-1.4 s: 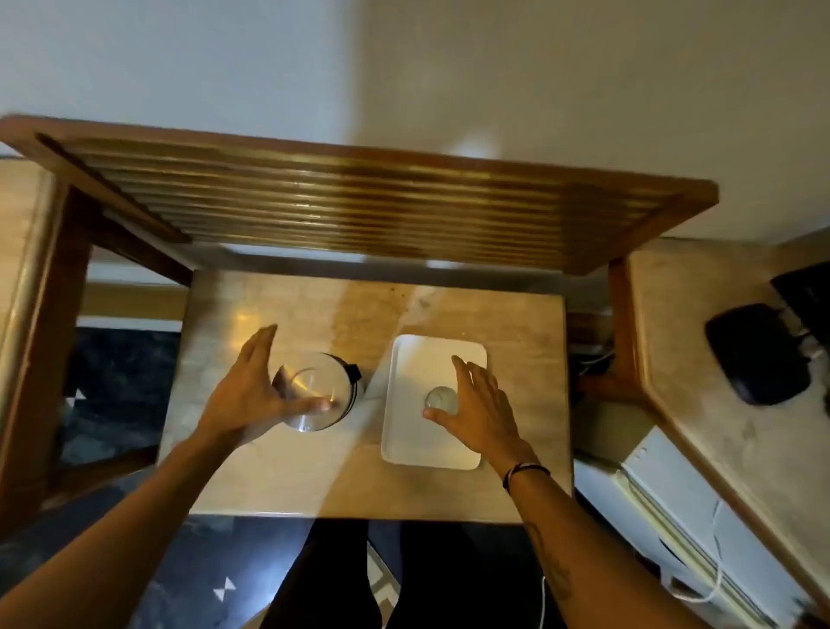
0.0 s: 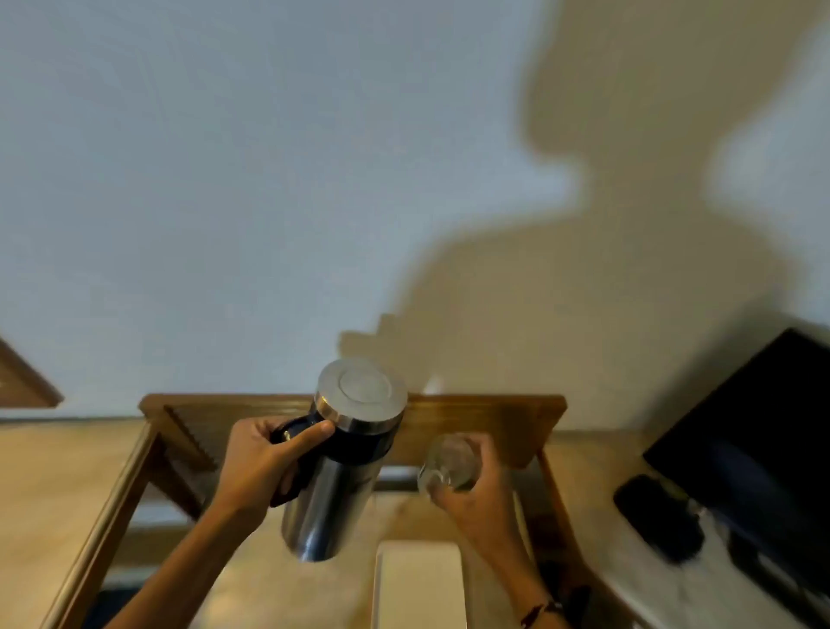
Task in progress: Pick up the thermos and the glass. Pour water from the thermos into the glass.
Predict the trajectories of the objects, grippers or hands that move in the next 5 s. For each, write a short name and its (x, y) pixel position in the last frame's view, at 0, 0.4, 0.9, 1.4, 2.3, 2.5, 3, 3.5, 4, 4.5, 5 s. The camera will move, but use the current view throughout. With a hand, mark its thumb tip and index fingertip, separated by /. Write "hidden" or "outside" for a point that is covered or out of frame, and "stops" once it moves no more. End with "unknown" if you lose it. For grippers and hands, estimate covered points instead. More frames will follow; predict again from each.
steel thermos with blue band: (340, 464) (302, 189) outside outside hidden hidden hidden hidden hidden hidden outside
small clear drinking glass: (447, 468) (484, 274) (529, 105) outside outside outside outside outside outside outside outside
left hand: (333, 432)/(301, 468) (264, 4)/(211, 116) outside unknown
right hand: (425, 492)/(449, 448) (457, 269)/(492, 211) (504, 56)/(549, 8) outside outside outside outside outside outside outside outside

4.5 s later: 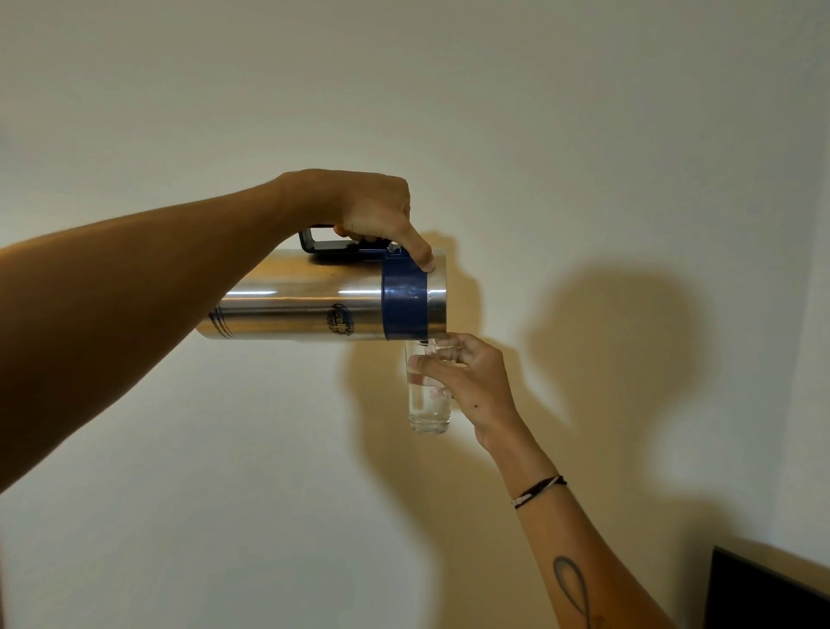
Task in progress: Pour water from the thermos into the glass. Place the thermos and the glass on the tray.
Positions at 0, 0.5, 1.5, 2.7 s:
steel thermos with blue band: (323, 296) (322, 352) (354, 427) outside
small clear drinking glass: (429, 385) (442, 376) (459, 403) outside
left hand: (430, 264)/(379, 242) (375, 255)/(342, 273) (314, 340)/(292, 371) outside
right hand: (413, 364)/(432, 345) (429, 354)/(446, 337) (448, 386)/(462, 370) outside

